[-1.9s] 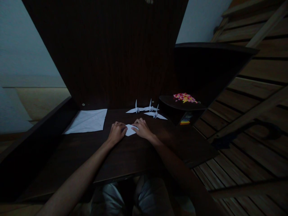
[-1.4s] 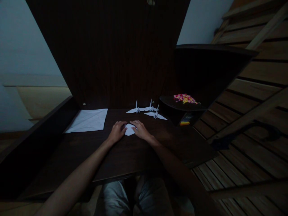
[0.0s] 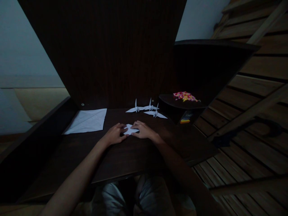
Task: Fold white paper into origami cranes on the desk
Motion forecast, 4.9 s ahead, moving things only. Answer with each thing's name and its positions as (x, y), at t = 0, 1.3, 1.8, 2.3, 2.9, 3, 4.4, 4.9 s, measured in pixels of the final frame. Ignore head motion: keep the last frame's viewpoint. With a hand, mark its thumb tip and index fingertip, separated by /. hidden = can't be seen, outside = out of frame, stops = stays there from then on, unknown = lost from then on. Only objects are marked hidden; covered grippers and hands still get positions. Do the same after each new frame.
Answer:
left hand: (128, 135)/(128, 130) (127, 134)/(128, 134) (126, 131)/(129, 130) (124, 132)/(129, 132) (121, 132)/(129, 133) (121, 132)/(129, 133) (128, 135)/(130, 129) (125, 132)/(129, 125)
right hand: (132, 134)/(129, 129) (131, 135)/(131, 132) (132, 131)/(131, 131) (132, 131)/(129, 129) (133, 131)/(128, 125) (133, 131)/(128, 126) (135, 127)/(131, 128) (134, 125)/(131, 125)

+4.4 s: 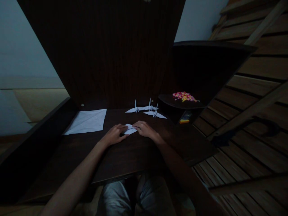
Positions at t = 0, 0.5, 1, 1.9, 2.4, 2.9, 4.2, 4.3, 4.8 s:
partly folded white origami paper: (130, 129) (130, 128) (127, 123) (130, 129) (127, 125) (127, 127) stops
left hand: (128, 136)/(129, 130) (125, 133)/(129, 126) (125, 124)/(124, 125) (132, 132)/(130, 131) (128, 127)/(128, 125) (127, 125)/(127, 127) (130, 130)/(129, 127) (130, 132)/(130, 129) (126, 129)/(123, 130)
right hand: (135, 128)/(131, 128) (134, 125)/(131, 125) (140, 117)/(140, 109) (138, 116)/(134, 121) (131, 126)/(133, 128) (130, 128)/(130, 127) (133, 121)/(134, 118) (132, 122)/(135, 117) (132, 126)/(135, 122)

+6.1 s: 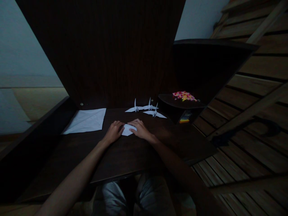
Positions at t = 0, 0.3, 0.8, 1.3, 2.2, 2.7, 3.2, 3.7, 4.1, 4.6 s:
left hand: (124, 127)/(125, 126) (123, 129)/(126, 129) (122, 132)/(125, 131) (124, 135)/(126, 133) (124, 132)/(127, 134) (121, 133)/(126, 130) (124, 132)/(128, 123) (126, 133)/(128, 132) (126, 132)/(128, 131) (125, 130)/(127, 129)
right hand: (130, 130)/(127, 124) (130, 130)/(126, 126) (131, 130)/(128, 127) (130, 137)/(127, 132) (132, 132)/(128, 129) (133, 132)/(129, 129) (132, 131)/(128, 128) (132, 132)/(129, 127) (132, 132)/(129, 128) (131, 128)/(128, 125)

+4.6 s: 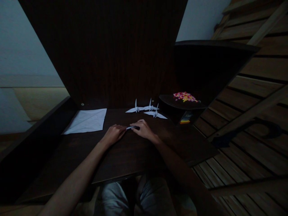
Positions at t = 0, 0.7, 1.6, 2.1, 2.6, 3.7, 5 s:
partly folded white origami paper: (129, 128) (125, 122) (130, 128) stops
left hand: (126, 131)/(128, 130) (124, 122)/(124, 122) (130, 128)/(130, 129) (131, 129)/(130, 130) (131, 128)/(129, 130) (128, 126)/(126, 122) (128, 124)/(127, 126)
right hand: (132, 129)/(129, 125) (135, 120)/(134, 119) (130, 126)/(134, 129) (130, 126)/(134, 129) (130, 126)/(132, 126) (131, 125)/(133, 121) (130, 127)/(130, 121)

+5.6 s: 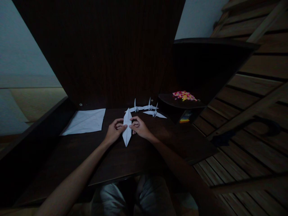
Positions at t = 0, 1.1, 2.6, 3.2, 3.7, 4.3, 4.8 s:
left hand: (128, 126)/(125, 121) (127, 127)/(126, 125) (127, 126)/(128, 127) (127, 125)/(127, 127) (128, 125)/(128, 128) (128, 128)/(127, 126) (128, 128)/(127, 128)
right hand: (130, 127)/(131, 121) (128, 129)/(129, 129) (129, 126)/(132, 126) (129, 127)/(131, 127) stops

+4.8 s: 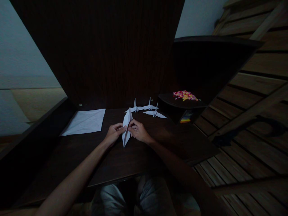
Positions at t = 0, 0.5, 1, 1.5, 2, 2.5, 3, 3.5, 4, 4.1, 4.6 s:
partly folded white origami paper: (127, 128) (126, 127) (129, 123) (127, 126) (126, 128) (127, 128) (128, 127) (128, 128) (129, 132) (129, 134) (126, 130)
right hand: (127, 129)/(129, 128) (128, 127)/(133, 124) (131, 124)/(134, 122) (132, 126)/(132, 127) (132, 129)/(128, 129) (133, 129)/(129, 131) (132, 128)/(129, 130) (129, 125)/(131, 124) (129, 125)/(133, 130) (130, 124)/(131, 128) (128, 127)/(131, 128)

